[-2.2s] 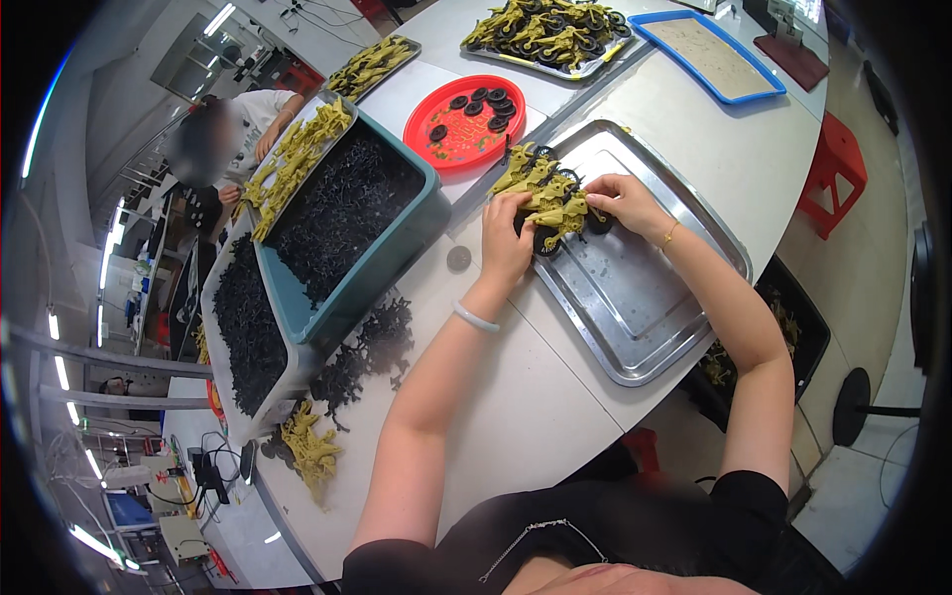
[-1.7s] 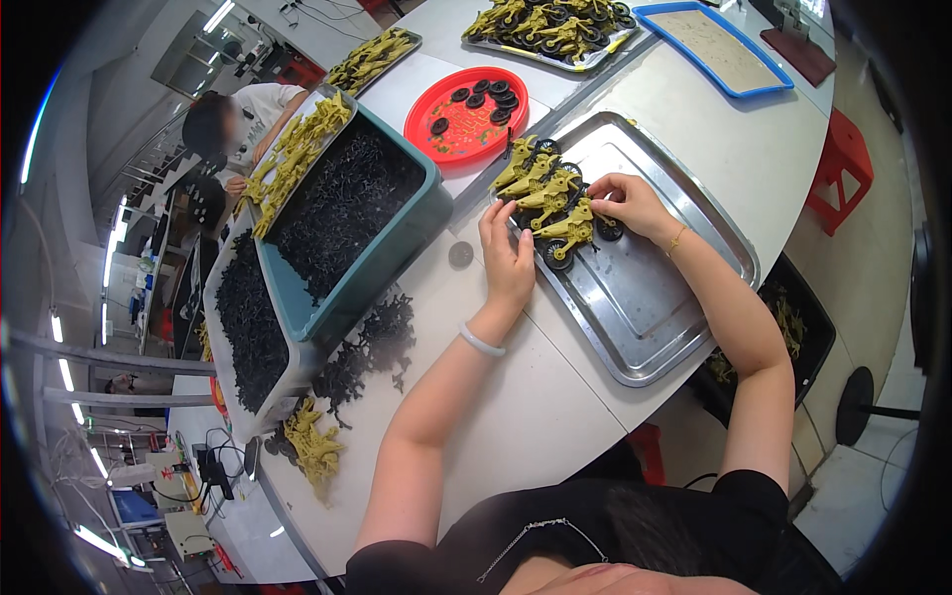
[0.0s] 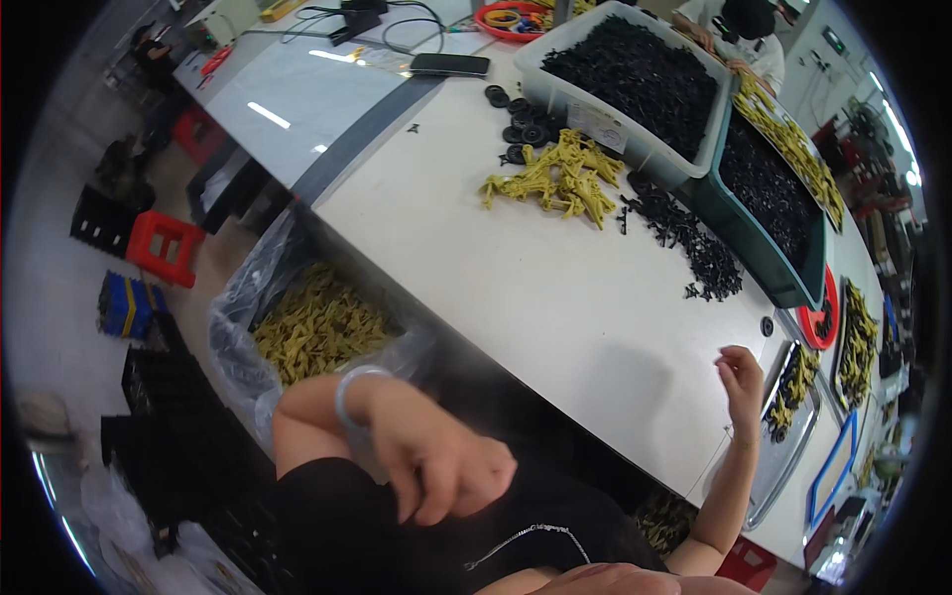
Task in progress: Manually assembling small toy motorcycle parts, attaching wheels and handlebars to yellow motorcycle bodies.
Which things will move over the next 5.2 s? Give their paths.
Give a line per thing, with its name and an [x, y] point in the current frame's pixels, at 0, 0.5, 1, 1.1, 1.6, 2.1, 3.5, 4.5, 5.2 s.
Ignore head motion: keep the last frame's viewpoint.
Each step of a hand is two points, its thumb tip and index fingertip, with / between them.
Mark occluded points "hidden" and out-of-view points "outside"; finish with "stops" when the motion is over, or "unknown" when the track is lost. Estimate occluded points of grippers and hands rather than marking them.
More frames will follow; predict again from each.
yellow motorcycle body half: [513, 187] [528, 194] [606, 300] [619, 296] [628, 311] [624, 308] [713, 340] stops
yellow motorcycle body half: hidden hidden hidden hidden hidden hidden [610, 327] [643, 303] [660, 312]
yellow motorcycle shell half: [513, 183] [527, 189] [600, 292] [614, 291] [622, 299] [512, 199] [441, 201] stops
yellow motorcycle shell half: hidden hidden hidden hidden hidden hidden [643, 330] hidden [504, 223]
left hand: [396, 527]/[413, 513] [509, 205]/[518, 168] [601, 315]/[590, 259] [602, 313]/[597, 261] [602, 319]/[612, 319] [497, 174]/[497, 168] [625, 330]/[630, 325] [509, 193]/[512, 182] [590, 334]/[609, 325]
right hand: [722, 371]/[725, 358] [636, 364]/[636, 353] [602, 345]/[628, 298] [606, 341]/[628, 298] [607, 341]/[620, 338] [628, 339]/[638, 342] [628, 342]/[640, 336] [646, 336]/[657, 337] [646, 345]/[658, 345]

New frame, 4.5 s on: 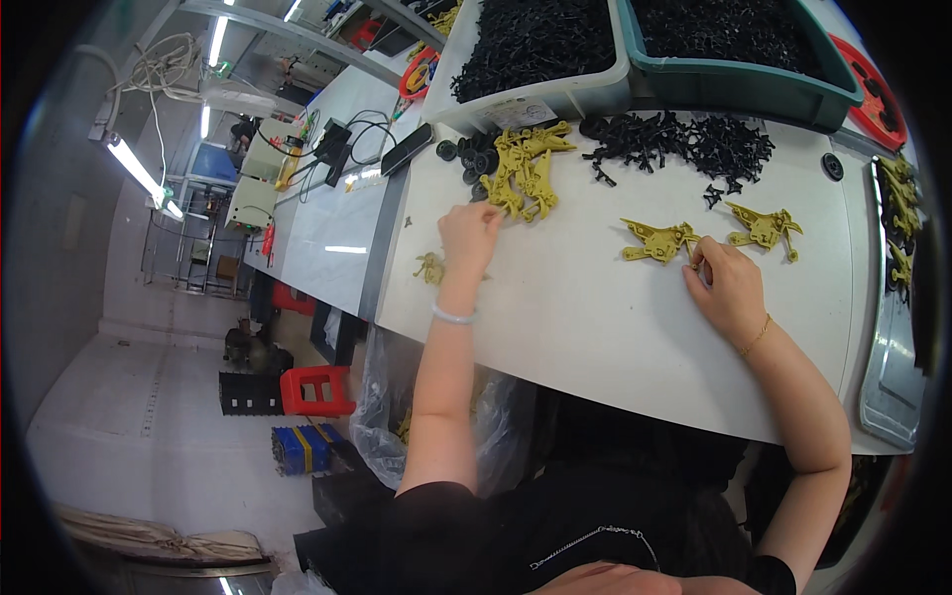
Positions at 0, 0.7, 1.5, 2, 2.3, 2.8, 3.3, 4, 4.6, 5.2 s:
yellow motorcycle body half: hidden [664, 290] [741, 326] [765, 317] [771, 312] [782, 294] stops
yellow motorcycle body half: hidden hidden hidden [539, 185] [539, 185] [581, 287] [664, 340] [680, 328] stops
yellow motorcycle shell half: hidden [654, 286] [740, 321] [472, 263] [471, 259] stops
yellow motorcycle shell half: hidden hidden hidden [539, 181] [539, 181] [578, 282] [661, 333] [484, 257] [496, 255] [496, 255]
black toy wheel: hidden [482, 196] [482, 196] [482, 196] [482, 196] [482, 196] [482, 196] [482, 196] [483, 196] [645, 256]
black toy wheel: [831, 167] [831, 167] [831, 167] [831, 167] [831, 167] [831, 167] [831, 167] [831, 167] [834, 170] [711, 257]
left hand: [491, 222]/[487, 212] [614, 311]/[625, 292] [753, 346]/[756, 337] [462, 237]/[454, 234] [493, 229]/[482, 216] [607, 303]/[593, 310] [672, 356]/[684, 345] [462, 241]/[458, 238] [486, 207]/[481, 192] [641, 281]/[650, 252]
right hand: [691, 273]/[703, 267] [686, 286]/[699, 279] [766, 358]/[779, 356] [806, 336]/[811, 345] [813, 323]/[819, 334] [817, 324]/[822, 328] [682, 372]/[695, 364] [705, 354]/[718, 361] [833, 180]/[835, 164] [712, 282]/[709, 247]

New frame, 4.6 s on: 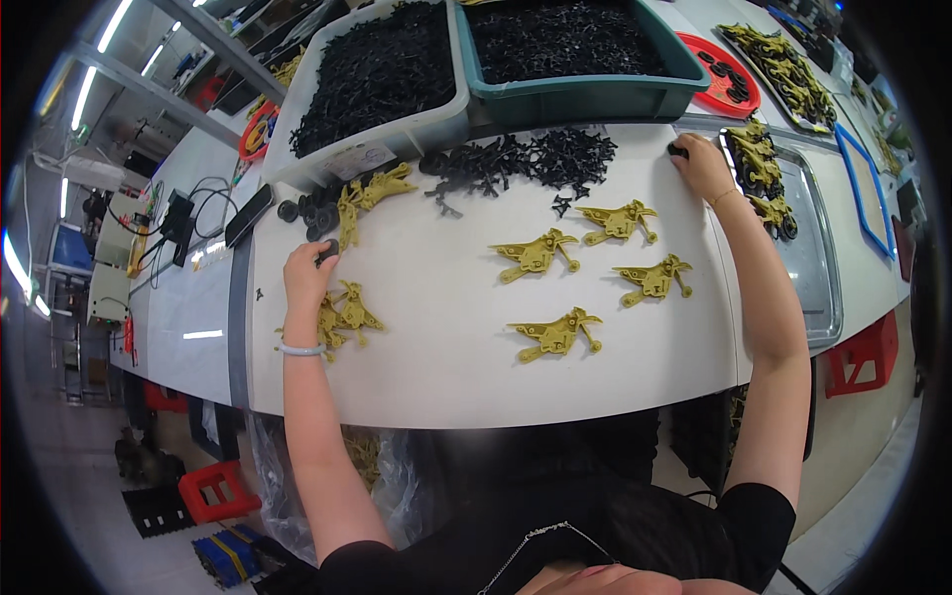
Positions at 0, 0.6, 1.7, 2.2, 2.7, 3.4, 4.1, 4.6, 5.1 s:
black toy wheel: [327, 251] [503, 276] [499, 273] [496, 271] [502, 273] [497, 279] [499, 275] stops
black toy wheel: [678, 150] [571, 259] [571, 262] [571, 261] [574, 261] [571, 269] stops
left hand: [332, 263]/[324, 248] [505, 300]/[507, 270] [507, 298]/[501, 270] [503, 298]/[499, 268] [507, 300]/[507, 273] [499, 305]/[496, 279] [505, 299]/[499, 277] [337, 227]/[321, 192] [335, 213]/[330, 203]
right hand: [677, 159]/[679, 145] [575, 281]/[566, 250] [579, 287]/[566, 254] [579, 287]/[565, 254] [583, 285]/[570, 254] [577, 292]/[572, 262] [580, 292]/[570, 258] [579, 282]/[570, 255] [575, 292]/[569, 273]

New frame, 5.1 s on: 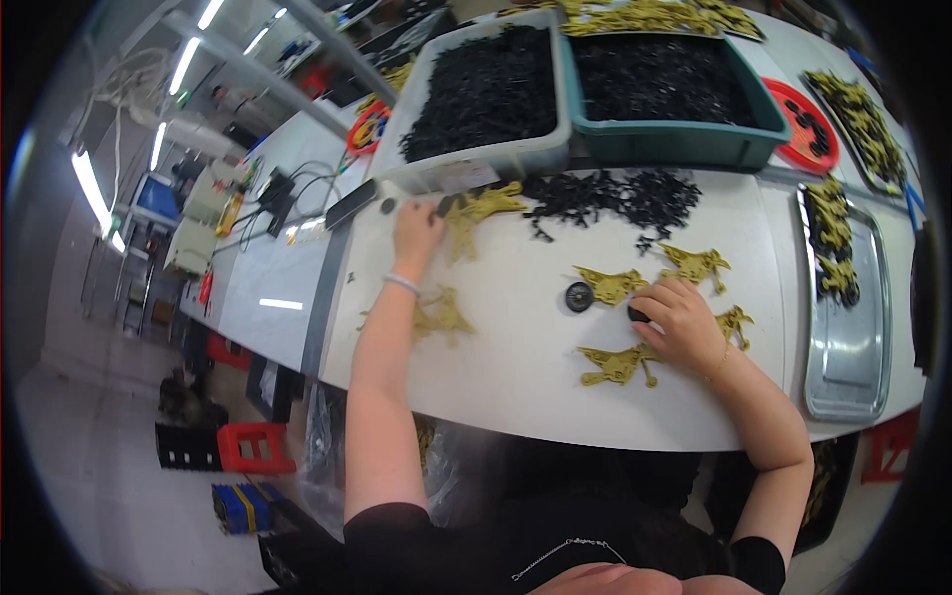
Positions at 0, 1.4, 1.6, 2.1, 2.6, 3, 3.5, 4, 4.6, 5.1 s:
bunch of black toy wheels: [434, 210] [744, 209] [730, 215] stops
black toy wheel: hidden [417, 270] [417, 270] [407, 260] [530, 379] [545, 394] [580, 385] [581, 374] stops
black toy wheel: hidden hidden [771, 225] [736, 227] [698, 393] [671, 392] [659, 381] [650, 380] stops
left hand: [435, 220]/[431, 210] [749, 218]/[736, 183] [692, 222]/[693, 198] [410, 264]/[406, 254] [528, 404]/[530, 385] [541, 414]/[538, 392] [581, 410]/[577, 382] [583, 398]/[577, 367] stops
right hand: [641, 328]/[639, 310] [753, 213]/[757, 196] [763, 227]/[767, 204] [722, 242]/[728, 211] [689, 416]/[698, 394] [668, 415]/[680, 388] [657, 403]/[666, 375] [648, 402]/[656, 378] stops

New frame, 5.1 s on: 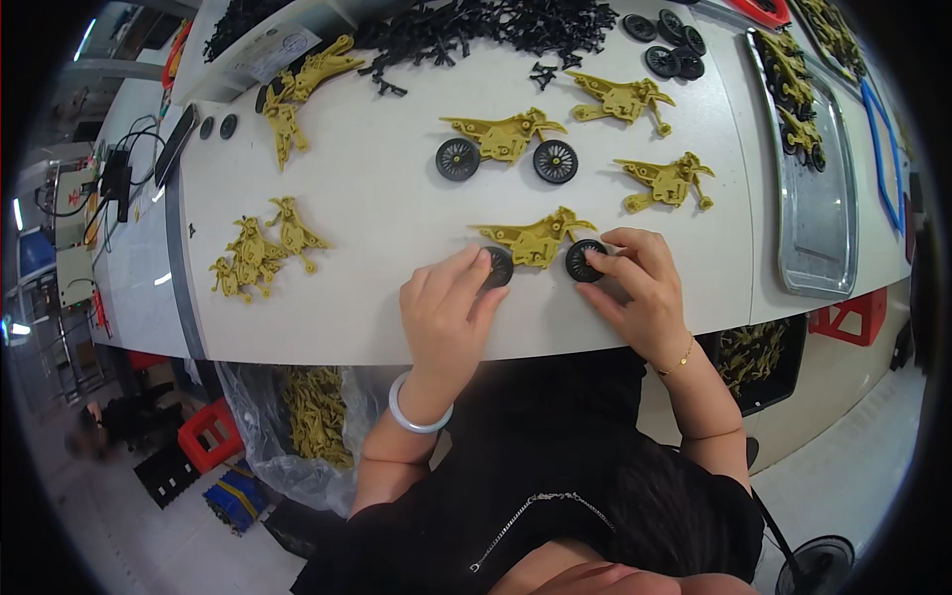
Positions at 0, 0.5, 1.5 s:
black toy wheel: [586, 260] [577, 277] [577, 277]
black toy wheel: [228, 126] [228, 126] [584, 110]
black toy wheel: [662, 61] [666, 66] [663, 128]
left hand: [494, 294]/[484, 258] [327, 189]/[318, 170] [578, 136]/[583, 101]
right hand: [591, 288]/[596, 258] [685, 84]/[677, 55] [657, 153]/[660, 120]

